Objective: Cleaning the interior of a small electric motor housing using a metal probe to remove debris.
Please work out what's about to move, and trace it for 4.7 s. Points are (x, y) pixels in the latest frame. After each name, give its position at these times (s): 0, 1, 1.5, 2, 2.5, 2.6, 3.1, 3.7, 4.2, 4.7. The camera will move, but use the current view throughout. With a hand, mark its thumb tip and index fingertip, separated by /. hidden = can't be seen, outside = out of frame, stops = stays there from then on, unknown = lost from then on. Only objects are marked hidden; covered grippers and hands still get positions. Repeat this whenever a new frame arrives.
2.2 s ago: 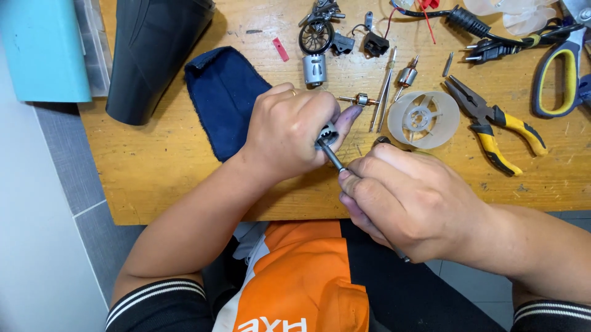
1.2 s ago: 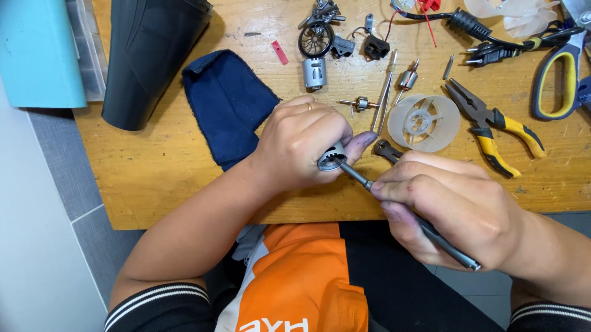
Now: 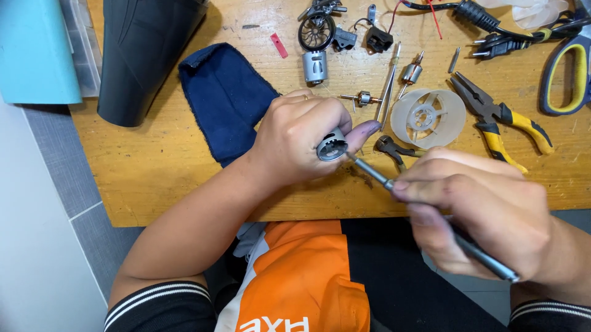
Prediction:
small cylindrical metal motor housing: (331, 146) (329, 146) (335, 150) (334, 149) (337, 153) (339, 156) (339, 153) (340, 159) (337, 157) (334, 152)
grey metal screwdriver probe: (429, 215) (415, 200) (400, 196) (362, 187) (401, 210) (404, 212) (408, 231) (388, 212) (368, 197) (363, 207)
left hand: (376, 128)/(339, 131) (375, 135)/(342, 135) (377, 139)/(345, 138) (376, 136)/(343, 133) (382, 140)/(350, 140) (381, 148)/(352, 142) (380, 143)/(345, 141) (380, 150)/(337, 148) (375, 144)/(339, 146) (375, 133)/(345, 143)
right hand: (416, 209)/(405, 196) (396, 186)/(388, 183) (372, 193)/(365, 183) (358, 207)/(358, 185) (379, 209)/(373, 191) (380, 208)/(371, 189) (386, 230)/(381, 210) (366, 215)/(361, 195) (363, 215)/(360, 195) (352, 219)/(357, 199)

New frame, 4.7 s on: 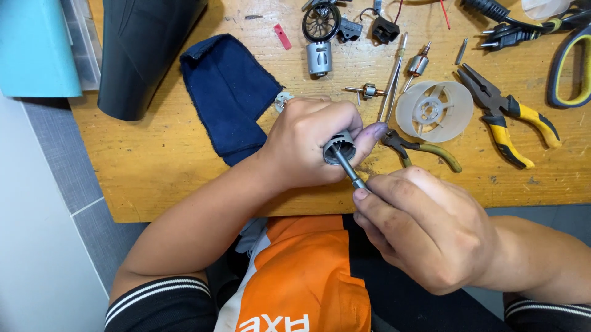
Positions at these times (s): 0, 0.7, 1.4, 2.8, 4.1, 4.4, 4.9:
small cylindrical metal motor housing: (339, 148) (341, 144) (346, 144) (346, 139) (345, 123) (347, 95) (329, 75)
grey metal screwdriver probe: (369, 203) (447, 240) (460, 227) (411, 224) (520, 132) (542, 132) (498, 130)
yellow and black long-nose pliers: (501, 109) (501, 109) (501, 109) (501, 109) (506, 110) (532, 111) (440, 132)
left hand: (381, 128)/(350, 138) (383, 127)/(351, 132) (386, 131)/(352, 133) (382, 133)/(354, 130) (385, 129)/(360, 112) (369, 103)/(369, 72) (338, 93)/(343, 34)
right hand: (359, 215)/(364, 195) (432, 240)/(421, 218) (441, 210)/(423, 202) (367, 188)/(364, 155) (482, 146)/(528, 127) (521, 138)/(546, 125) (455, 137)/(490, 177)

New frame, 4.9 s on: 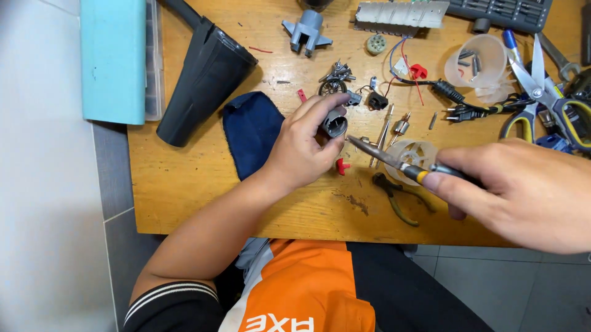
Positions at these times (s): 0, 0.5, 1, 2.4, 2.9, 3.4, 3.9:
small cylindrical metal motor housing: (334, 124) (335, 126) (335, 127) (333, 133) (331, 131) (320, 119) (352, 133)
grey metal screwdriver probe: (452, 173) (412, 143) (400, 142) (435, 86) (443, 98) (463, 128) (520, 209)
yellow and black long-nose pliers: (411, 171) (386, 148) (381, 148) (424, 80) (428, 86) (427, 109) (502, 185)
left hand: (340, 137)/(347, 97) (334, 141)/(350, 99) (334, 141)/(347, 105) (341, 139)/(344, 128) (343, 135)/(347, 123) (350, 113)/(348, 74) (368, 148)/(370, 119)
right hand: (423, 177)/(450, 208) (390, 150)/(435, 170) (381, 150)/(422, 168) (426, 94)/(464, 88) (435, 110)/(465, 102) (446, 140)/(472, 128) (503, 207)/(526, 218)

